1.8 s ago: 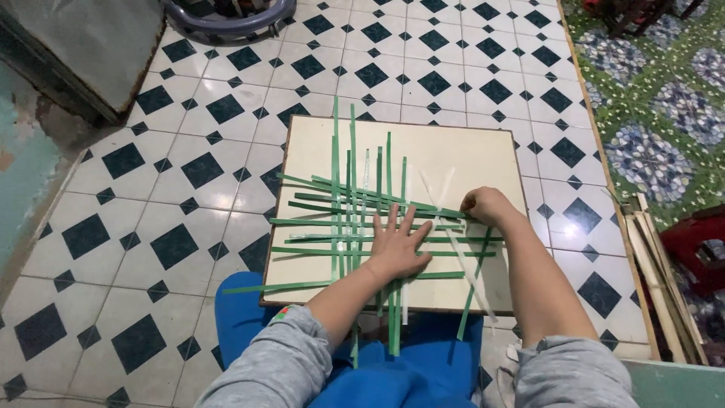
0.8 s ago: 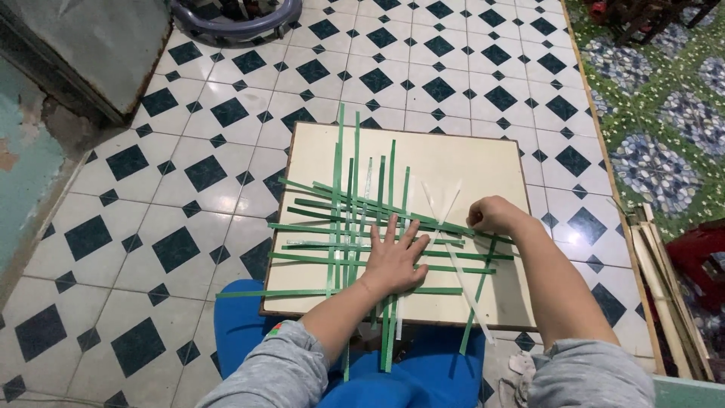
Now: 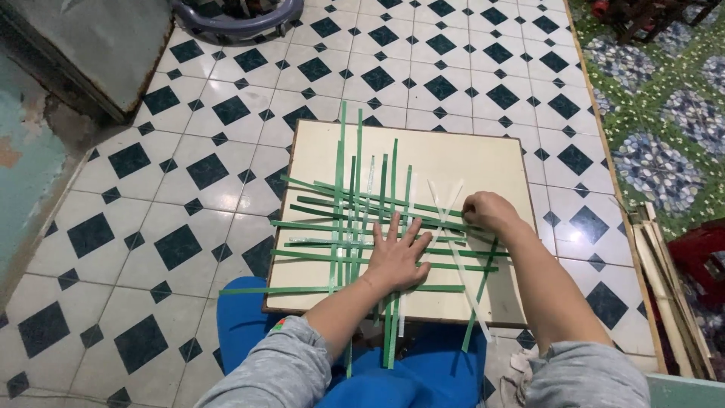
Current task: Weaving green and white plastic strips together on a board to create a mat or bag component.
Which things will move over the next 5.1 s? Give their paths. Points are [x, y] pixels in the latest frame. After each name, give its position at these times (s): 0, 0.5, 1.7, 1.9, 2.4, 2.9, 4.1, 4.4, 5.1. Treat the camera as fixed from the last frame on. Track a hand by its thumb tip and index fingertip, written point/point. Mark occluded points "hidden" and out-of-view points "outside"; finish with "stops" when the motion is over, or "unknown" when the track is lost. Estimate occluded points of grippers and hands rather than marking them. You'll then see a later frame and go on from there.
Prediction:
long white plastic strip: [458, 260] [458, 260] hidden hidden [445, 266] [437, 265] [434, 258] [434, 259] [436, 267]
white plastic strip: [427, 252] [422, 249] [409, 249] [413, 250] [408, 259] stops
left hand: [429, 265]/[430, 236] [427, 264]/[427, 231] [412, 254]/[414, 229] [415, 253]/[414, 228] [417, 264]/[423, 229] [419, 271]/[421, 231] [406, 264]/[419, 227] [410, 266]/[412, 230] [423, 271]/[412, 232]
right hand: [468, 218]/[465, 214] [437, 204]/[440, 210] [413, 198]/[415, 197] [412, 203]/[417, 198] [445, 280]/[448, 267] [432, 285]/[436, 269] [411, 254]/[410, 248] [410, 252]/[411, 244] [437, 261]/[442, 252]

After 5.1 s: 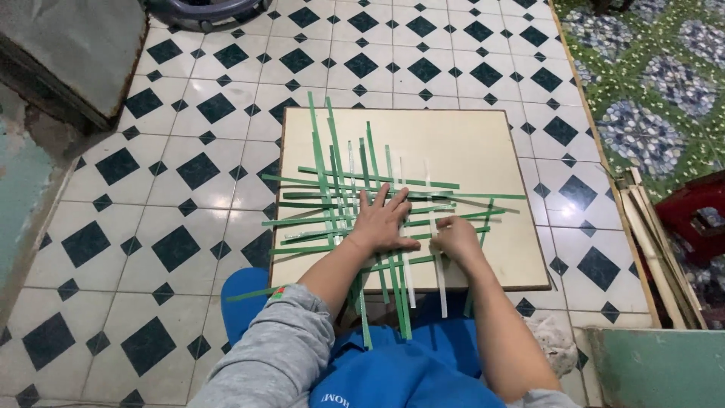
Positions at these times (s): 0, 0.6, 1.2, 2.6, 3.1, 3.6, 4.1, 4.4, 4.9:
long white plastic strip: [435, 238] [504, 257] [475, 229] [431, 175] [415, 170] [424, 171] [417, 164] [359, 171] [356, 182]
left hand: [423, 245]/[409, 209] [422, 249]/[411, 211] [424, 253]/[416, 210] [424, 248]/[415, 203] [422, 249]/[416, 203] [423, 248]/[416, 202] [426, 248]/[419, 203] stops
right hand: [436, 235]/[439, 227] [501, 259]/[503, 254] [472, 216]/[474, 197] [435, 178]/[427, 170] [423, 183]/[410, 171] [430, 179]/[422, 172] [421, 177]/[412, 166] [357, 175]/[359, 173] [370, 200]/[354, 184]

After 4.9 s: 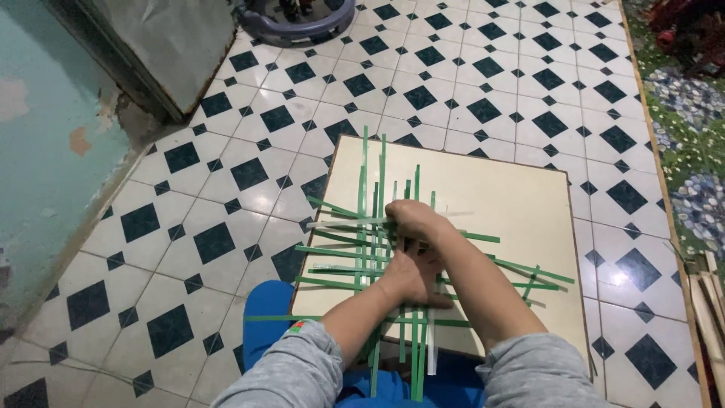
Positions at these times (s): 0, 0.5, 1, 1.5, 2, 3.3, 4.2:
long white plastic strip: [392, 219] [509, 252] [503, 260] [504, 252] [489, 269] [468, 266] [512, 406]
short green plastic strip: [417, 230] [417, 230] [417, 230] [411, 217] [411, 195] stops
right hand: [402, 240]/[389, 221] [517, 256]/[517, 235] [514, 254]/[514, 237] [507, 256]/[502, 243] [479, 266]/[474, 255] [467, 236]/[471, 222] [505, 381]/[499, 365]

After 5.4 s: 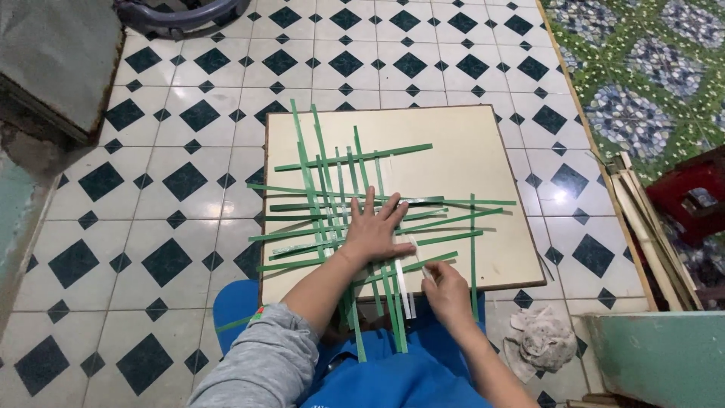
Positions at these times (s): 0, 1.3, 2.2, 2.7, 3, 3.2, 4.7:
long white plastic strip: [443, 300] [463, 313] [476, 308] [490, 307] [470, 322] [465, 324] [440, 282]
left hand: [418, 250]/[406, 206] [421, 240]/[405, 197] [421, 241]/[405, 197] [413, 229]/[404, 197] stops
right hand: [426, 281]/[428, 268] [456, 302]/[456, 292] [470, 296]/[469, 282] [489, 302]/[482, 294] [466, 309]/[461, 302] [461, 310]/[454, 305] [434, 267]/[436, 254]

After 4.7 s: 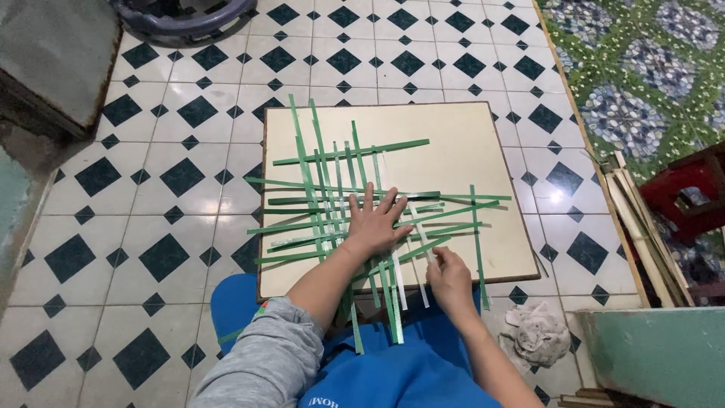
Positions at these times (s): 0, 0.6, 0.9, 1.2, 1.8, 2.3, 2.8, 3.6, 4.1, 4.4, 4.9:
long white plastic strip: [438, 278] [435, 273] [423, 272] [426, 272] [426, 272] [426, 272] [426, 272] [426, 272] [426, 272] [433, 275] [435, 276]
left hand: [413, 226]/[405, 200] [416, 236]/[413, 211] [417, 241]/[413, 214] [416, 243]/[414, 215] [416, 243]/[415, 215] [418, 243]/[414, 215] [417, 247]/[414, 211] [414, 251]/[416, 214] [417, 250]/[414, 210] [418, 249]/[414, 208] [417, 251]/[409, 207]
right hand: [432, 264]/[434, 251] [429, 271]/[428, 258] [422, 269]/[420, 257] [442, 217]/[437, 216] [444, 187]/[437, 181] [434, 206]/[433, 208] [434, 207]/[436, 209] [432, 197]/[433, 200] [429, 232]/[437, 231] [430, 271]/[431, 251] [433, 293]/[433, 270]

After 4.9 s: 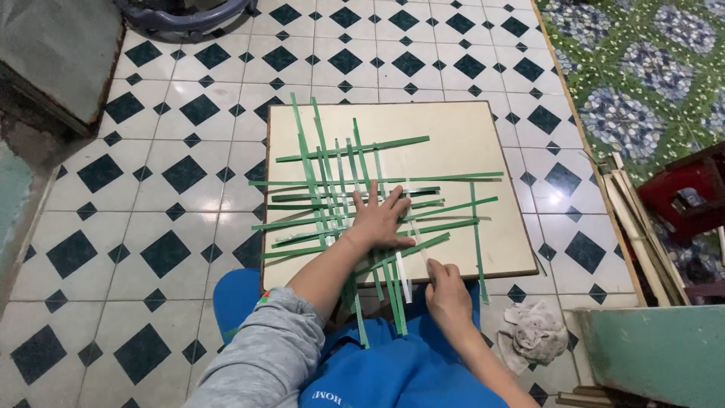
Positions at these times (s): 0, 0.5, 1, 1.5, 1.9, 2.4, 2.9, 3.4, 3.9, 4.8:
long white plastic strip: [434, 270] [431, 269] [431, 269] [435, 266] [440, 269] [437, 264] [425, 269] [430, 271] [430, 271] [448, 255]
right hand: [432, 287]/[431, 264] [428, 238]/[428, 235] [399, 185]/[403, 187] [426, 275]/[433, 250] [446, 280]/[439, 258] [440, 270]/[433, 253] [423, 271]/[420, 259] [413, 202]/[413, 202] [414, 200]/[415, 199] [413, 189]/[413, 186]

